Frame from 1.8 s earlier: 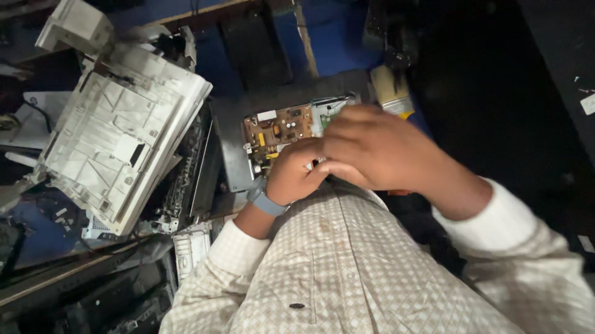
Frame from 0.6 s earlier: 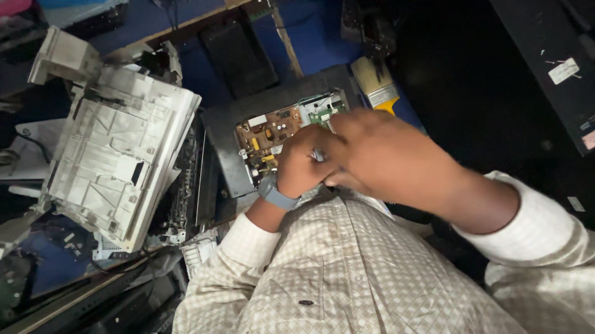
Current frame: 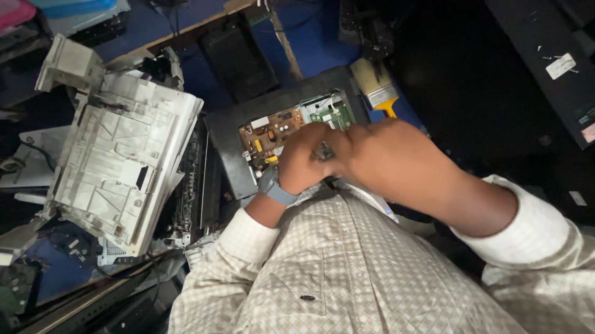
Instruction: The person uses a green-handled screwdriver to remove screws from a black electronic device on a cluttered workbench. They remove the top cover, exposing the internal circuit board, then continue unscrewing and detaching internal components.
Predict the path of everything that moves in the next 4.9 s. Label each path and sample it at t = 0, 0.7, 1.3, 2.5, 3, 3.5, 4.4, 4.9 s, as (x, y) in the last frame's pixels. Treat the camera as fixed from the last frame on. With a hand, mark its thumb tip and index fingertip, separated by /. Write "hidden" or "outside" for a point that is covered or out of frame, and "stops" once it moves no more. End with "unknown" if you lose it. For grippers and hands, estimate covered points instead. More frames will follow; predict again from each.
green-handled screwdriver: (324, 150) (324, 155) (321, 154) (312, 160) (302, 162) (289, 168) (254, 187) (253, 178)
left hand: (343, 166)/(333, 136) (338, 162)/(346, 139) (336, 162)/(334, 144) (333, 162)/(319, 152) (326, 164)/(307, 154) (314, 170)/(295, 161) (274, 181)/(254, 178) (275, 174)/(255, 171)
right hand: (347, 176)/(339, 142) (351, 172)/(329, 162) (334, 177)/(323, 143) (342, 169)/(344, 149) (330, 169)/(334, 151) (329, 170)/(333, 158) (579, 46)/(581, 44) outside

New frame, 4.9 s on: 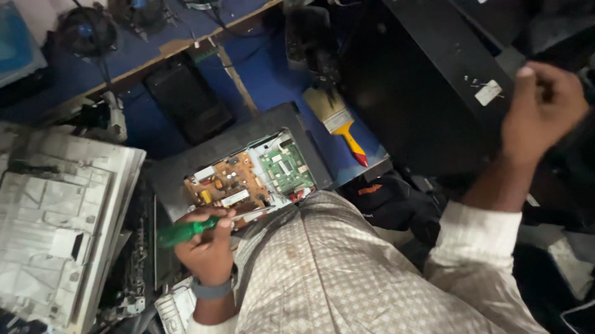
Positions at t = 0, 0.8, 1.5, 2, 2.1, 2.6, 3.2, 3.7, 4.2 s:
green-handled screwdriver: (205, 226) (258, 144) (260, 145) (261, 147) (261, 148) (270, 154) (279, 160) (250, 147) (269, 149)
left hand: (228, 218)/(206, 218) (271, 156)/(264, 143) (274, 157)/(266, 141) (274, 157)/(265, 148) (273, 158)/(267, 146) (277, 160)/(267, 153) (282, 155)/(277, 144) (268, 154)/(267, 152) (268, 162)/(260, 152)
right hand: (524, 72)/(524, 68) (260, 161)/(246, 127) (263, 160)/(250, 130) (266, 161)/(250, 133) (266, 162)/(250, 133) (272, 169)/(253, 142) (252, 165)/(247, 164) (235, 131)/(236, 146) (242, 153)/(254, 160)

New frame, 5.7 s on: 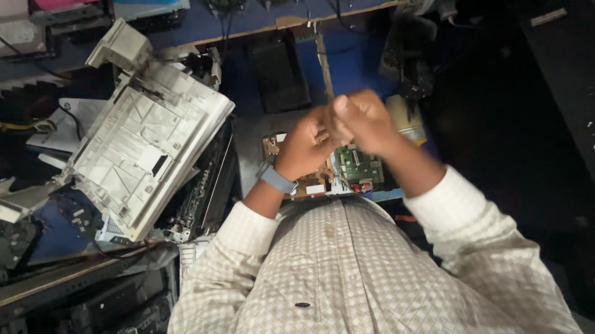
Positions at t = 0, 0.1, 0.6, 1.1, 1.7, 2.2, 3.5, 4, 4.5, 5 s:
green-handled screwdriver: (333, 133) (332, 137) (331, 139) (337, 136) (342, 131) (346, 132) (351, 127) (334, 127) (304, 137) (284, 150)
left hand: (344, 142)/(342, 121) (339, 144)/(341, 124) (353, 147)/(344, 124) (354, 142)/(352, 131) (358, 141)/(364, 117) (364, 143)/(365, 127) (348, 142)/(356, 110) (355, 138)/(356, 123) (322, 139)/(321, 127) (302, 149)/(301, 140)
right hand: (339, 94)/(348, 130) (336, 106)/(334, 131) (351, 108)/(363, 138) (350, 134)/(367, 118) (369, 148)/(354, 124) (359, 139)/(376, 116) (361, 144)/(357, 107) (381, 133)/(374, 106) (344, 155)/(346, 146) (349, 156)/(346, 149)

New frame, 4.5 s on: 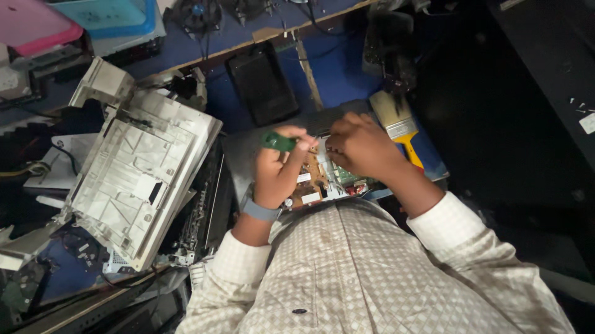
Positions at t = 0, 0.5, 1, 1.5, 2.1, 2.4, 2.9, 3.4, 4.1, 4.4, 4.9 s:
green-handled screwdriver: (288, 145) (270, 160) (271, 164) (250, 169) (255, 175) (254, 174) (250, 164) (305, 105) (329, 115) (335, 114) (302, 100)
black printer with exposed circuit boards: (305, 158) (305, 158) (305, 158) (305, 158) (305, 158) (304, 156) (305, 153) (320, 150) (329, 149) stops
left hand: (305, 145)/(303, 133) (287, 157)/(286, 148) (288, 160)/(289, 153) (251, 160)/(252, 155) (259, 171)/(259, 168) (255, 172)/(257, 167) (241, 161)/(253, 160) (322, 107)/(317, 106) (344, 120)/(343, 111) (349, 122)/(350, 116) (314, 113)/(315, 102)
right hand: (331, 158)/(332, 149) (337, 158)/(333, 152) (335, 153)/(327, 148) (346, 130)/(346, 125) (349, 135)/(346, 126) (345, 137)/(344, 125) (339, 142)/(341, 128) (356, 132)/(354, 123) (361, 131)/(359, 123) stops

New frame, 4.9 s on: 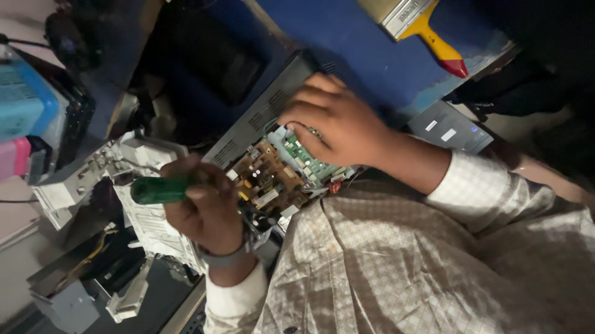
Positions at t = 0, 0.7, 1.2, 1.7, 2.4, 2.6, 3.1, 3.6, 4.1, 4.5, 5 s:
green-handled screwdriver: (169, 189) (225, 165) (201, 189) (203, 188) (216, 208) (228, 227) (269, 244) (266, 238) (247, 226) (223, 200) (208, 162)
black printer with exposed circuit boards: (276, 148) (282, 146) (267, 152) (262, 150) (263, 164) (274, 177) (295, 169) (294, 163) (283, 158) (270, 151) (281, 130)
left hand: (194, 190)/(194, 162) (237, 168)/(224, 163) (212, 186)/(201, 188) (215, 184)/(207, 180) (224, 203)/(216, 201) (233, 220)/(223, 218) (275, 234)/(267, 235) (271, 228)/(260, 223) (255, 219)/(247, 212) (231, 195)/(221, 188) (219, 165)/(216, 164)
right hand: (292, 126)/(284, 120) (296, 131)/(291, 122) (288, 128)/(279, 124) (284, 128)/(275, 125) (289, 152)/(284, 146) (303, 171)/(297, 166) (350, 176)/(346, 173) (347, 152)/(362, 122) (323, 146)/(336, 113) (305, 116)/(313, 87) unknown

